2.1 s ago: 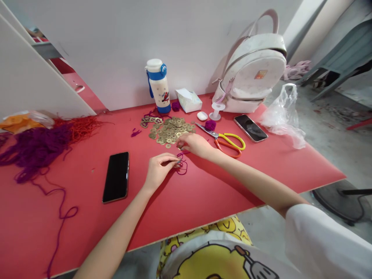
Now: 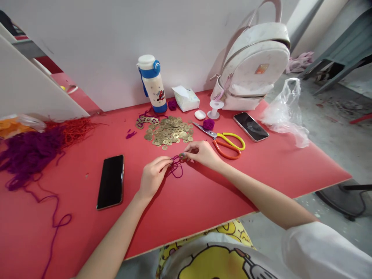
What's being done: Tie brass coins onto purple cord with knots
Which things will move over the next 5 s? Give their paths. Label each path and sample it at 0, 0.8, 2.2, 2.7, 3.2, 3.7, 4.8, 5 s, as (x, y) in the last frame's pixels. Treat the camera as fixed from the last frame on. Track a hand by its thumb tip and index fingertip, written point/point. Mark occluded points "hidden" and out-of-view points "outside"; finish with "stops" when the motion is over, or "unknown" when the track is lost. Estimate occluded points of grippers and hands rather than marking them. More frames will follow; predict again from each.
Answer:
right hand: (183, 154)/(184, 157) (184, 156)/(184, 158) (185, 160)/(186, 161) (179, 162)/(185, 162) stops

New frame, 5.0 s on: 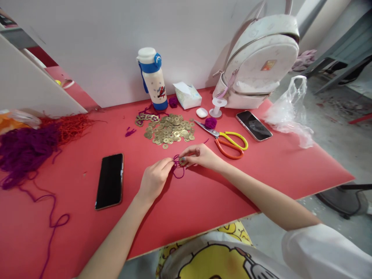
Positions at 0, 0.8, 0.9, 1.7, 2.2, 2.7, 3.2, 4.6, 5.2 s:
right hand: (182, 162)/(180, 158) (186, 163)/(181, 158) (186, 161)/(181, 158) (184, 156)/(184, 155) (184, 154)/(183, 153) (182, 157)/(178, 158) (181, 157)/(180, 160) (185, 160)/(187, 164) (185, 160)/(186, 165)

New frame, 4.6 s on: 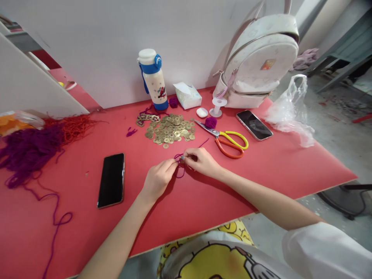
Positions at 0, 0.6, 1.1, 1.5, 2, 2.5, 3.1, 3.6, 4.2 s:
right hand: (186, 159)/(187, 164) (185, 160)/(186, 164) (183, 160)/(184, 164) (181, 161)/(181, 164) (181, 161)/(177, 161) (183, 160)/(176, 161) (182, 160)/(176, 161) (182, 160)/(180, 161) (181, 161)/(181, 162)

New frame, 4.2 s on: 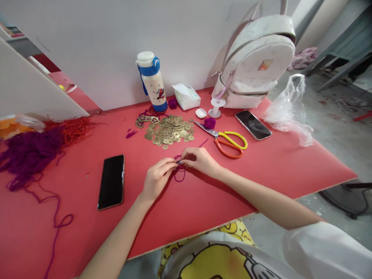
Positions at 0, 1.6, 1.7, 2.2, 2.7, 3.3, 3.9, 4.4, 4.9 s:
purple cord with knotted coins: (179, 167) (182, 164) (183, 164) (184, 161) (183, 163) (181, 163) (180, 160) (185, 154) (181, 155)
brass coin: hidden (197, 161) (197, 161) (207, 151) (176, 163) (172, 163) hidden hidden hidden
left hand: (174, 166)/(180, 167) (171, 162)/(174, 161) (171, 162)/(174, 161) (171, 162)/(172, 152) (177, 165)/(178, 158) (175, 162)/(174, 161) (172, 160)/(171, 158) (169, 158)/(167, 156) (166, 157)/(165, 155)
right hand: (180, 162)/(181, 163) (215, 133)/(223, 133) (206, 148)/(208, 140) (206, 142)/(205, 144) (209, 124)/(209, 126) (204, 111)/(203, 111) (188, 158)/(192, 167) (221, 140)/(221, 145) (321, 108)/(311, 119)

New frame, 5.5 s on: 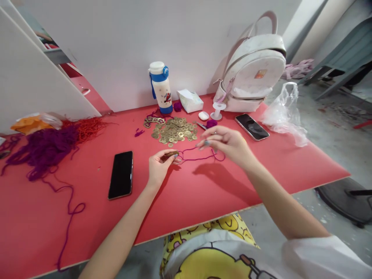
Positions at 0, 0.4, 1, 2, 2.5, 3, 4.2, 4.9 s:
right hand: (203, 142)/(201, 137) (182, 154)/(182, 155) (183, 153)/(182, 154) (185, 152)/(182, 154) (184, 153)/(179, 155) (181, 157)/(177, 155) (180, 159)/(174, 157) (192, 137)/(193, 143)

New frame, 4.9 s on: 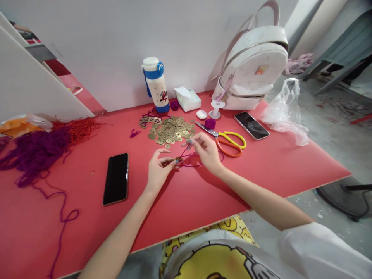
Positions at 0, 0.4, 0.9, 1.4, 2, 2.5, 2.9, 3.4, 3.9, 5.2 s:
brass coin: (178, 159) (172, 156) (175, 155) (178, 154) (188, 167) (186, 166) (184, 166) (182, 166) (179, 166) (183, 168)
left hand: (179, 160)/(168, 153) (173, 156)/(166, 152) (177, 159)/(171, 153) (176, 157)/(173, 155) (181, 164)/(192, 162) (185, 165)/(187, 174) (188, 170)/(191, 175) (184, 165)/(187, 159) (189, 168)/(185, 168) (183, 162)/(190, 167)
right hand: (190, 139)/(191, 144) (296, 107)/(299, 109) (183, 166)/(178, 146) (189, 144)/(192, 157) (191, 147)/(193, 162) (192, 143)/(194, 157) stops

